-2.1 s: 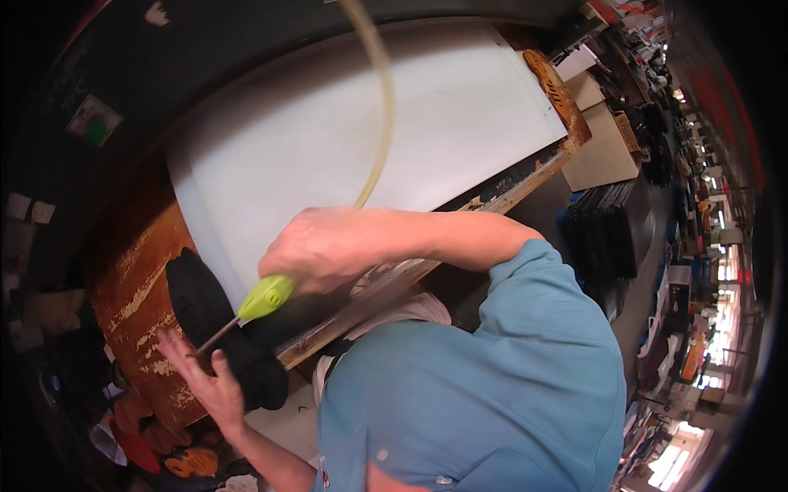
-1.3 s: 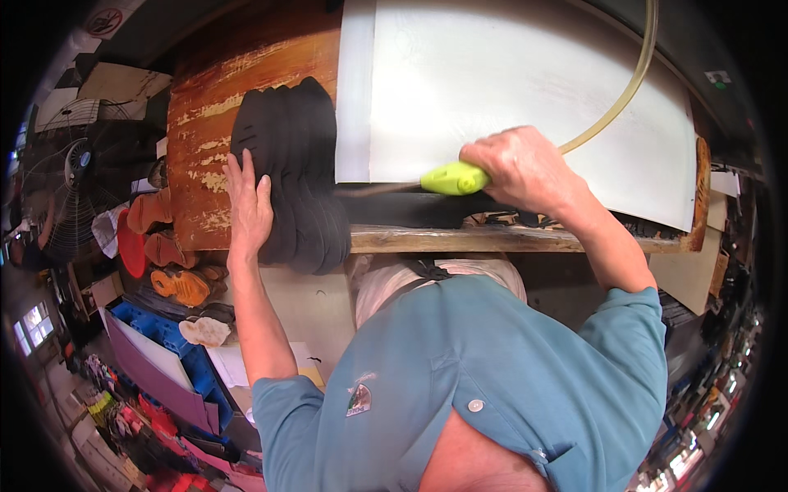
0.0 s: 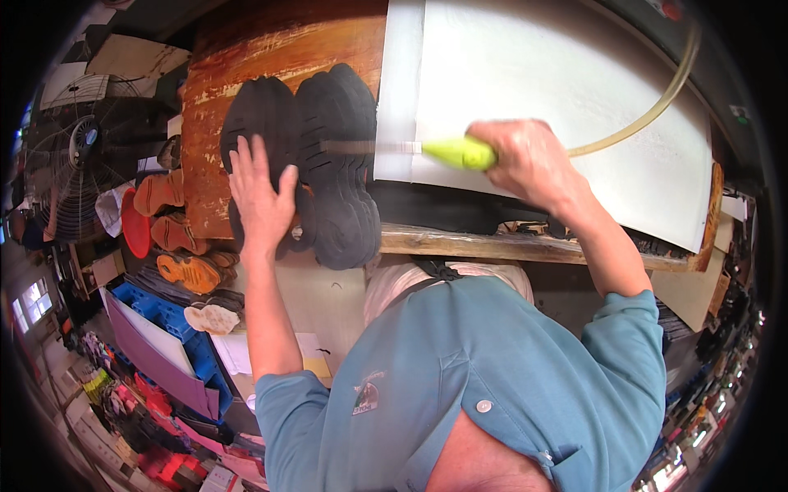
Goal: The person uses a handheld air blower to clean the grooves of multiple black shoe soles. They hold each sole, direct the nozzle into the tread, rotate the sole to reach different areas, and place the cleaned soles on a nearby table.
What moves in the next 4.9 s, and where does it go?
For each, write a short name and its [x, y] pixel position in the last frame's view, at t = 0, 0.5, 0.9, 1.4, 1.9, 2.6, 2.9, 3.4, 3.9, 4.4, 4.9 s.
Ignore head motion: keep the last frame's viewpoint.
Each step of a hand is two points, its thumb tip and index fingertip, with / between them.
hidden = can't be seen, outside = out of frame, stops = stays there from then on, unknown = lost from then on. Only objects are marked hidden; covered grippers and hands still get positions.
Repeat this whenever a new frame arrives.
green air blow gun with hose: [461, 153] [478, 157] [444, 136] [425, 126] [417, 133] [478, 155] [453, 181] [455, 164] [378, 177] [325, 118] [301, 91]
stack of black shoe soles: [305, 166] [316, 165] [315, 163] [306, 162] [301, 162] [294, 157] [280, 156] [273, 159] stops
left hand: [291, 169]/[256, 137] [351, 189]/[291, 139] [334, 182]/[279, 141] [258, 173]/[229, 161] [269, 166]/[232, 155] [315, 171]/[260, 134] [280, 162]/[238, 134] [258, 160]/[224, 137] [223, 166]/[198, 153] [218, 163]/[191, 160] [219, 155]/[180, 163]
right hand: [487, 155]/[486, 147] [499, 165]/[497, 156] [477, 137]/[472, 131] [449, 129]/[451, 123] [447, 136]/[444, 128] [505, 157]/[501, 149] [484, 174]/[481, 165] [482, 172]/[478, 161] [411, 175]/[402, 163] [348, 121]/[344, 111] [313, 103]/[321, 91]

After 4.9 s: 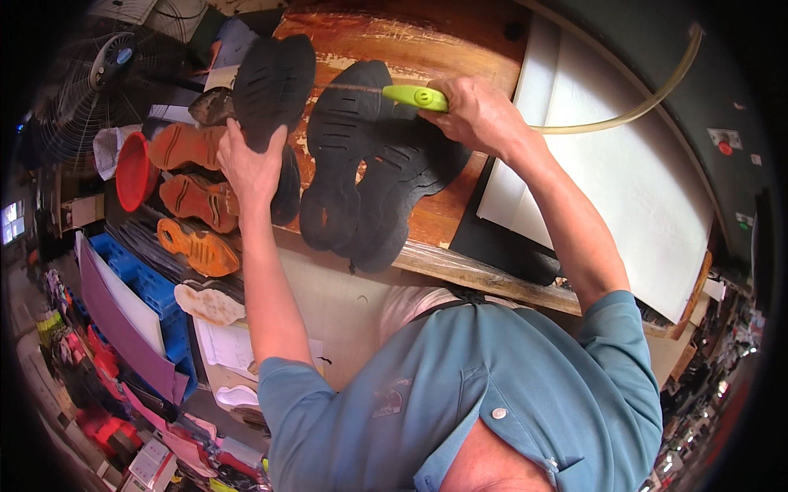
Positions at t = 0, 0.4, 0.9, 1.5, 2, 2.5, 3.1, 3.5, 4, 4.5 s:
green air blow gun with hose: [415, 97] [461, 121] [438, 131] [419, 112] [422, 88] [450, 111] [471, 132] [497, 166] [550, 193] [564, 193]
stack of black shoe soles: [340, 157] [345, 154] [347, 152] [342, 153] [346, 153] [344, 150] [344, 154] [343, 156] [361, 160] [364, 156]
left hand: [283, 127]/[228, 119] [307, 122]/[253, 97] [278, 118]/[250, 103] [239, 115]/[227, 112] [245, 110]/[226, 108] [300, 125]/[250, 106] [282, 122]/[245, 104] [269, 141]/[250, 108] [345, 146]/[298, 103] [346, 157]/[307, 119]
right hand: [427, 115]/[434, 106] [463, 134]/[474, 127] [446, 142]/[457, 134] [425, 125]/[436, 116] [426, 116]/[438, 104] [447, 124]/[458, 114] [481, 145]/[492, 140] [506, 173]/[509, 164] [558, 207]/[553, 197] [577, 200]/[572, 192]

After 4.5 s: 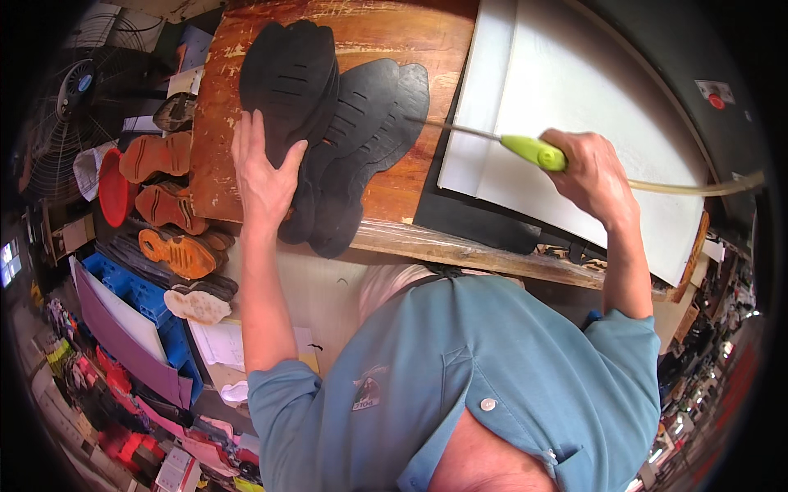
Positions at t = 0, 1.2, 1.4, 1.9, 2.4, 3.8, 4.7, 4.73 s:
green air blow gun with hose: [534, 153] [442, 65] [441, 72] [484, 103] [519, 86] outside stops
left hand: [299, 143]/[257, 110] [307, 141]/[249, 111] [312, 141]/[247, 113] [311, 128]/[266, 105] [303, 132]/[265, 105] [296, 187]/[249, 118] [326, 146]/[303, 102] [326, 147]/[302, 106]
right hand: [552, 160]/[546, 152] [439, 81]/[451, 69] [447, 88]/[458, 74] [481, 117]/[490, 106] [527, 98]/[532, 75] [333, 200]/[314, 165] [350, 138]/[352, 39] [351, 137]/[352, 43]

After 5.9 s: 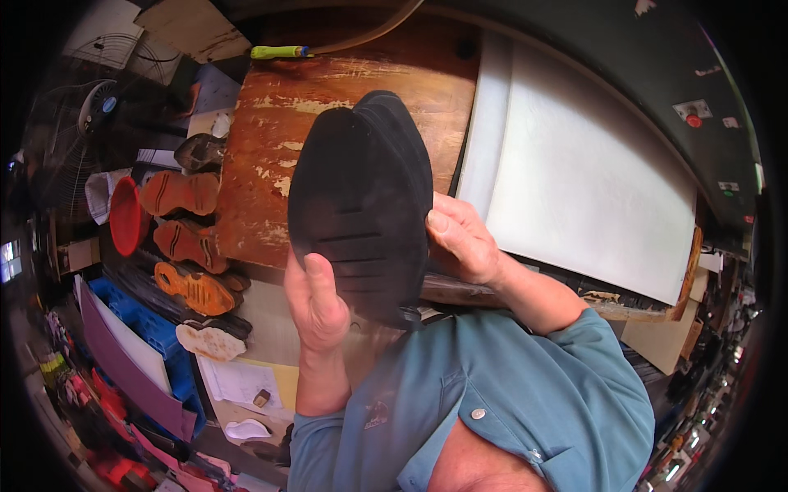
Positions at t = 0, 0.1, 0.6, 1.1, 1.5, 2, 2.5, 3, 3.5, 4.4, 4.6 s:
green air blow gun with hose: [277, 52] [277, 52] [267, 65] [342, 86] [468, 193] [520, 250] [526, 255] [505, 246] [503, 225] [504, 249] [508, 250]
stack of black shoe soles: [361, 215] [345, 217] [295, 258] [272, 262] [291, 237] [299, 236] [287, 250] [283, 248] [278, 246] stops
left hand: [292, 256]/[305, 214] [281, 264]/[295, 219] [245, 291]/[264, 252] [228, 288]/[241, 258] [240, 262]/[260, 245] [247, 260]/[261, 232] [240, 271]/[258, 232] [234, 277]/[245, 234] [232, 283]/[248, 241] [222, 266]/[233, 226] [220, 268]/[231, 224]
right hand: [426, 206]/[378, 199] [405, 169]/[373, 161] [287, 86]/[282, 51] [378, 118]/[365, 106] [471, 217]/[472, 197] [524, 253]/[533, 235] [525, 270]/[532, 253] [510, 265]/[513, 247] [496, 243]/[497, 226] [508, 266]/[509, 247] [513, 267]/[516, 247]

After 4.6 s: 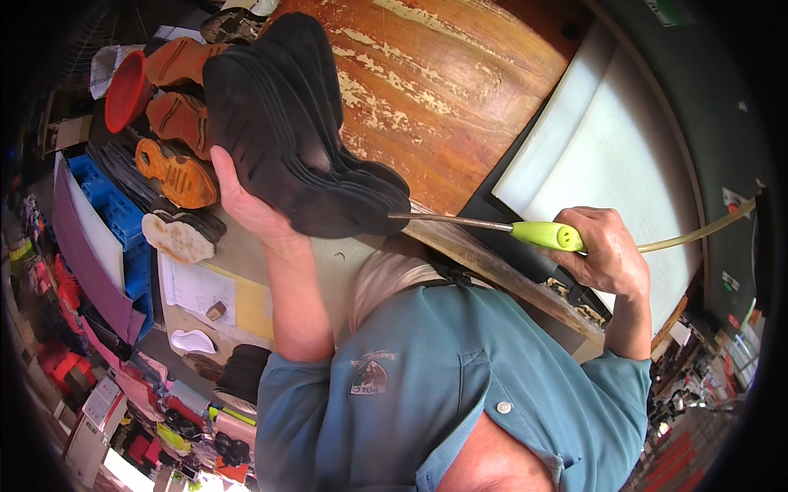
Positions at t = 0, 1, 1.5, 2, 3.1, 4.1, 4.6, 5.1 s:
green air blow gun with hose: [548, 235] [555, 203] [513, 63] [454, 38] stops
stack of black shoe soles: [291, 138] [281, 154] [350, 109] [364, 122] [274, 315] [257, 410] [262, 382] [259, 383]
left hand: [215, 150]/[245, 101] [207, 170]/[234, 128] [340, 136]/[310, 57] [381, 135]/[356, 84] [187, 351]/[187, 283] [253, 450]/[237, 394] [278, 406]/[272, 377] [283, 407]/[264, 395]
right hand: [549, 255]/[559, 236] [537, 222]/[543, 202] [495, 81]/[496, 27] [396, 72]/[381, 42] [362, 327]/[330, 294] [295, 409]/[288, 381] [262, 390]/[243, 339] [283, 351]/[265, 348]

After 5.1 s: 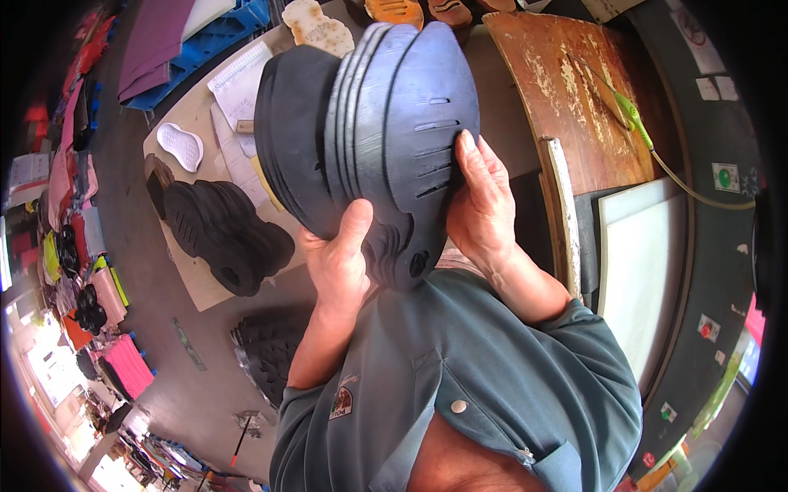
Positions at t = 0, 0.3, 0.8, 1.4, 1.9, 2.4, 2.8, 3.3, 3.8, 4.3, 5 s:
stack of black shoe soles: [369, 150] [395, 153] [387, 152] [401, 154] [371, 148] [371, 140] [307, 174] [208, 227] [227, 209] [226, 230] [219, 240]
left hand: [357, 206]/[346, 173] [353, 222]/[360, 178] [378, 215]/[363, 184] [342, 197]/[349, 187] [347, 205]/[313, 175] [339, 182]/[331, 174] [302, 189]/[302, 176] [193, 218]/[187, 215] [209, 207]/[205, 211] [205, 237]/[218, 234] [181, 262]/[204, 241]
right hand: [463, 139]/[442, 122] [476, 141]/[457, 121] [486, 156]/[473, 127] [485, 146]/[473, 121] [470, 143]/[443, 122] [426, 139]/[403, 122] [334, 223]/[331, 163] [237, 252]/[232, 216] [244, 222]/[255, 189] [237, 249]/[253, 218] [226, 230]/[243, 207]

